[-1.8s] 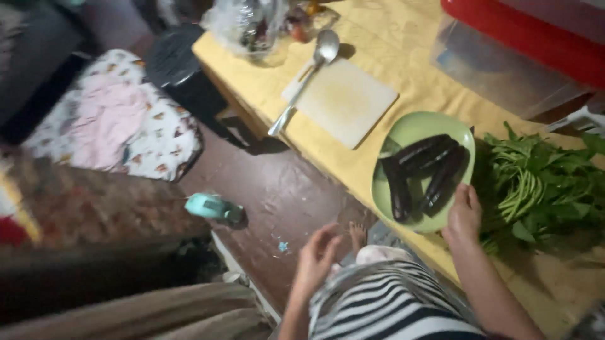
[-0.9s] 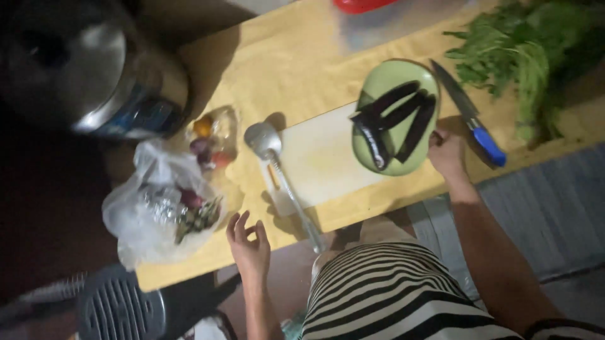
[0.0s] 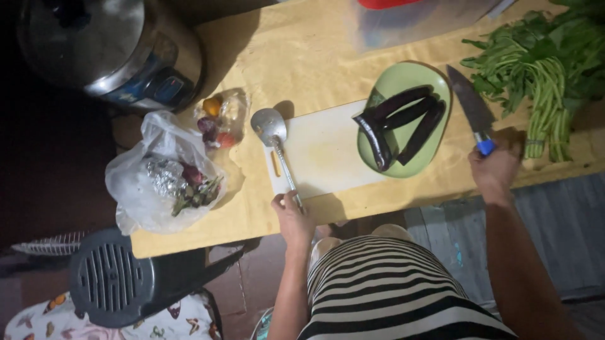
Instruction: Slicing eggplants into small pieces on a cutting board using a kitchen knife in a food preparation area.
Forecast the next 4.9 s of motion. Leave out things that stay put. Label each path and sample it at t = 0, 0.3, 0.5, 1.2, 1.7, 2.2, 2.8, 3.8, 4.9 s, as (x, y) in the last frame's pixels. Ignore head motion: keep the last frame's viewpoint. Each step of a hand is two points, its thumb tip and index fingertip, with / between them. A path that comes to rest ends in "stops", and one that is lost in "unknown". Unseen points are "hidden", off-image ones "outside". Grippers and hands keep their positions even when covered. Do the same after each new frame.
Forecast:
blue-handled kitchen knife: (474, 113) (464, 160) (440, 149) (491, 140) (488, 168) (398, 161) (400, 166) (374, 156) (370, 144)
curved purple eggplant: (376, 143) (376, 143) (376, 143) (414, 152) (405, 157) (332, 141) (332, 140) (351, 137) (346, 133)
left hand: (303, 209)/(293, 193) (298, 206)/(288, 189) (307, 201)/(296, 187) (389, 156)/(394, 143) (392, 171)/(383, 152) (331, 164)/(317, 160) (327, 161)/(316, 148) (354, 142)/(347, 127) (347, 136)/(339, 130)
right hand: (477, 150)/(491, 147) (448, 173)/(450, 179) (410, 180)/(416, 184) (473, 162)/(482, 168) (468, 193)/(472, 199) (402, 191)/(409, 182) (402, 199)/(410, 189) (375, 188)/(382, 175) (366, 180)/(373, 164)

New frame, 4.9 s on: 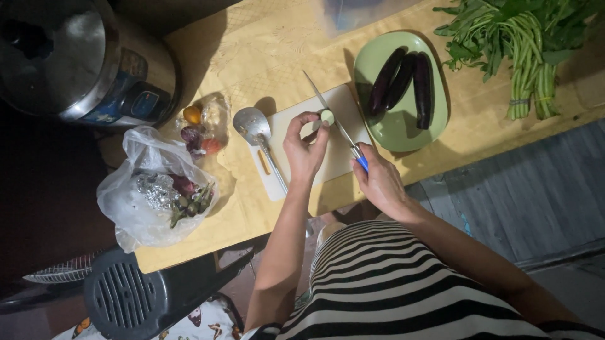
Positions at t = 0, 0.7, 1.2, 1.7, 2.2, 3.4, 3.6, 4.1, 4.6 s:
blue-handled kitchen knife: (340, 127) (344, 120) (340, 128) (337, 124) (336, 127) (341, 144) (342, 145) (334, 146) (335, 152)
curved purple eggplant: (325, 120) (331, 122) (328, 123) (328, 121) (328, 122) (330, 131) (330, 133) (323, 131) (310, 126)
left hand: (325, 123)/(316, 118) (330, 122)/(324, 121) (329, 126)/(317, 131) (331, 124)/(318, 124) (330, 126)/(321, 127) (343, 139)/(331, 121) (339, 137)/(330, 121) (332, 138)/(327, 123) (316, 129)/(311, 113)
right hand: (352, 164)/(357, 147) (357, 164)/(362, 148) (354, 166)/(359, 151) (352, 163)/(357, 147) (352, 166)/(357, 153) (358, 175)/(362, 166) (358, 174)/(363, 167) (345, 174)/(353, 164) (347, 177)/(354, 166)

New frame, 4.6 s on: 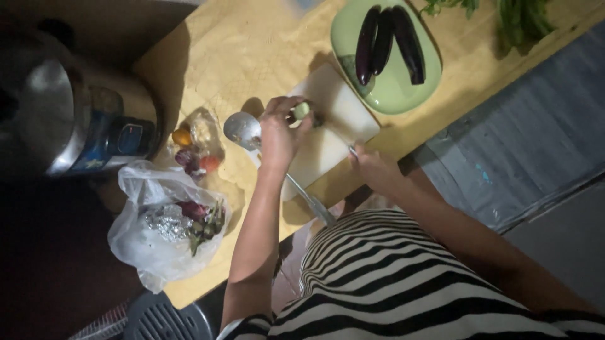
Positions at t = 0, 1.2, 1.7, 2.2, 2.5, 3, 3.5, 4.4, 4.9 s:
blue-handled kitchen knife: (336, 133) (362, 146) (360, 163) (368, 163) (363, 163) (354, 157) (346, 155) (334, 153) (342, 161)
eggplant half: hidden (305, 139) (313, 140) (315, 140) (317, 140) (318, 139) (311, 144) (307, 143) (306, 149)
left hand: (310, 113)/(301, 98) (291, 150)/(278, 134) (299, 159)/(294, 141) (301, 157)/(295, 136) (307, 156)/(300, 136) (306, 154)/(303, 139) (299, 156)/(290, 140) (300, 156)/(293, 142) (302, 158)/(293, 144)
right hand: (354, 154)/(359, 141) (382, 167)/(389, 165) (384, 188)/(392, 181) (384, 188)/(398, 183) (382, 187)/(395, 183) (376, 177)/(387, 186) (371, 181)/(384, 176) (358, 176)/(366, 176) (363, 178)/(373, 181)

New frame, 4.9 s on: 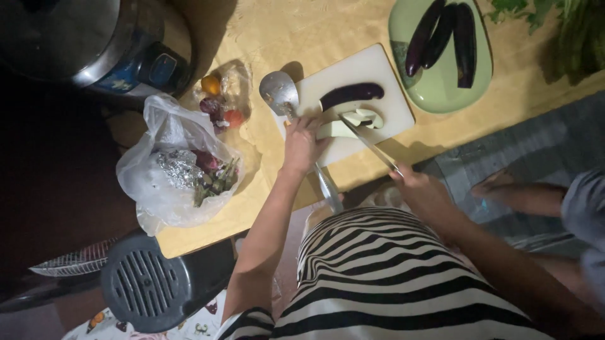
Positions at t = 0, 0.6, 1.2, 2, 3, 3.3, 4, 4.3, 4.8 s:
blue-handled kitchen knife: (373, 148) (366, 152) (386, 122) (446, 84) (485, 60) (496, 49) (504, 54) (485, 66) (457, 90)
eggplant slices: (365, 118) (365, 118) (354, 121) (347, 119) (345, 117) (368, 88) (441, 77) stops
left hand: (331, 138)/(326, 122) (328, 139)/(323, 126) (359, 137)/(338, 117) (374, 122)/(356, 120) (369, 118)/(353, 118) (386, 93)/(366, 87) (410, 81)/(399, 63) (329, 111)/(329, 95) (344, 110)/(337, 103)
right hand: (394, 170)/(398, 176) (385, 177)/(393, 176) (404, 153)/(410, 148) (462, 107)/(458, 104) (510, 86)/(505, 77) (522, 76)/(517, 69) (524, 84)/(520, 76) (507, 90)/(504, 81) (483, 116)/(479, 102)

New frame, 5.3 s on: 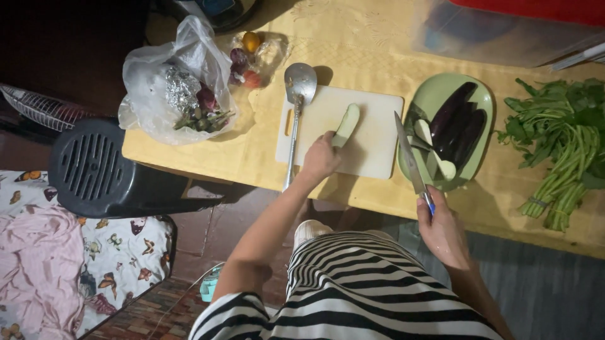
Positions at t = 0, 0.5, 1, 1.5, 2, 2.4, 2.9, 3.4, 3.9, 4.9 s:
blue-handled kitchen knife: (413, 167) (363, 148) (353, 142) (360, 141) (360, 149) (356, 149) (349, 135) (350, 147) (348, 150) (395, 143)
curved purple eggplant: (347, 127) (340, 131) (338, 128) (345, 138) (339, 131) (340, 128) (337, 128) (331, 126) (332, 124) hidden
left hand: (335, 149)/(335, 136) (332, 154)/(331, 136) (335, 154)/(325, 139) (335, 153)/(330, 144) (339, 149)/(334, 135) (340, 146)/(338, 128) (336, 144)/(334, 129) (330, 135)/(328, 132) (330, 138)/(329, 132) (367, 136)/(360, 115)
right hand: (418, 202)/(425, 187) (376, 188)/(373, 163) (366, 182)/(361, 155) (369, 184)/(367, 158) (370, 193)/(367, 167) (373, 192)/(366, 167) (360, 179)/(357, 151) (365, 194)/(360, 166) (362, 192)/(357, 166) (399, 187)/(403, 161)

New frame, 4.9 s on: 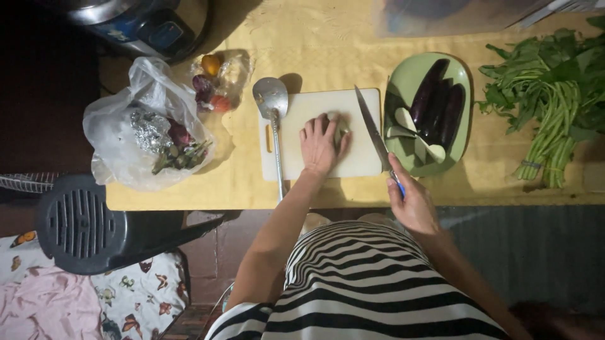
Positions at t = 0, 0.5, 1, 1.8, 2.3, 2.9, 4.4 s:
blue-handled kitchen knife: (377, 142) (415, 141) (478, 166) (490, 185) (427, 160) (376, 149) (373, 138)
long purple eggplant: (427, 91) (427, 91) (427, 91) (428, 62) (358, 104) (353, 124) (346, 116)
eggplant slices: (333, 127) (374, 143) (417, 143) (404, 147) stops
left hand: (348, 137)/(337, 117) (376, 151)/(372, 137) (434, 172)/(436, 132) (432, 82)/(416, 67) (361, 117)/(352, 93) (345, 136)/(349, 110) (352, 124)/(344, 108)
right hand: (391, 185)/(389, 158) (416, 185)/(422, 159) (464, 202)/(482, 181) (477, 220)/(495, 198) (430, 205)/(436, 178) (391, 196)/(389, 173) (380, 184)/(382, 158)

